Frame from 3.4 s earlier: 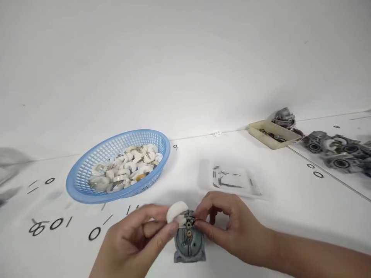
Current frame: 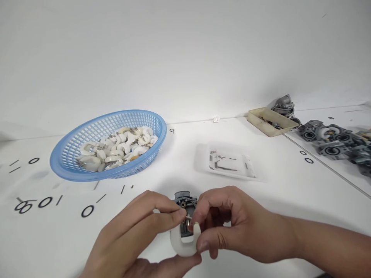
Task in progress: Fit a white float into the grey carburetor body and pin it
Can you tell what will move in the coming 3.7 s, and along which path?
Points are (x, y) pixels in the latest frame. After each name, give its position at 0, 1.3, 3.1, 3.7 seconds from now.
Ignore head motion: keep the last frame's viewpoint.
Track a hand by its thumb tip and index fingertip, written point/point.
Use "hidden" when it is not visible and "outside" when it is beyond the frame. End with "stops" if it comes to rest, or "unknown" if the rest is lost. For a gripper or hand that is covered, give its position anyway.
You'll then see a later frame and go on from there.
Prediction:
white plastic float: (185, 240) (182, 218) stops
right hand: (196, 269)/(197, 234) (192, 204)/(195, 205) (193, 211)/(198, 206) (195, 209)/(197, 205)

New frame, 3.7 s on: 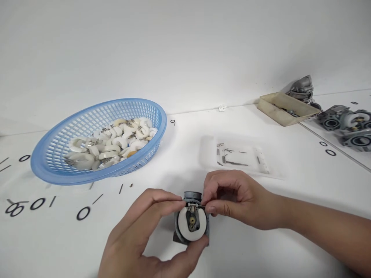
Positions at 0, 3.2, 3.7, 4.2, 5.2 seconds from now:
right hand: (205, 217)/(205, 210) (203, 211)/(202, 207) (203, 216)/(200, 208) (205, 220)/(201, 208) (205, 226)/(206, 207)

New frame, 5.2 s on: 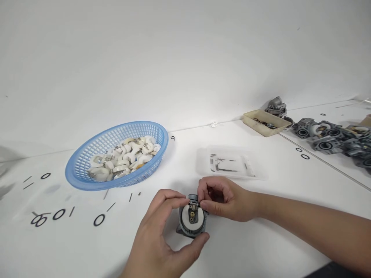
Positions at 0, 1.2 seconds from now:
left hand: (197, 229)/(190, 203) (194, 235)/(183, 208)
right hand: (201, 217)/(202, 204) (213, 259)/(191, 198)

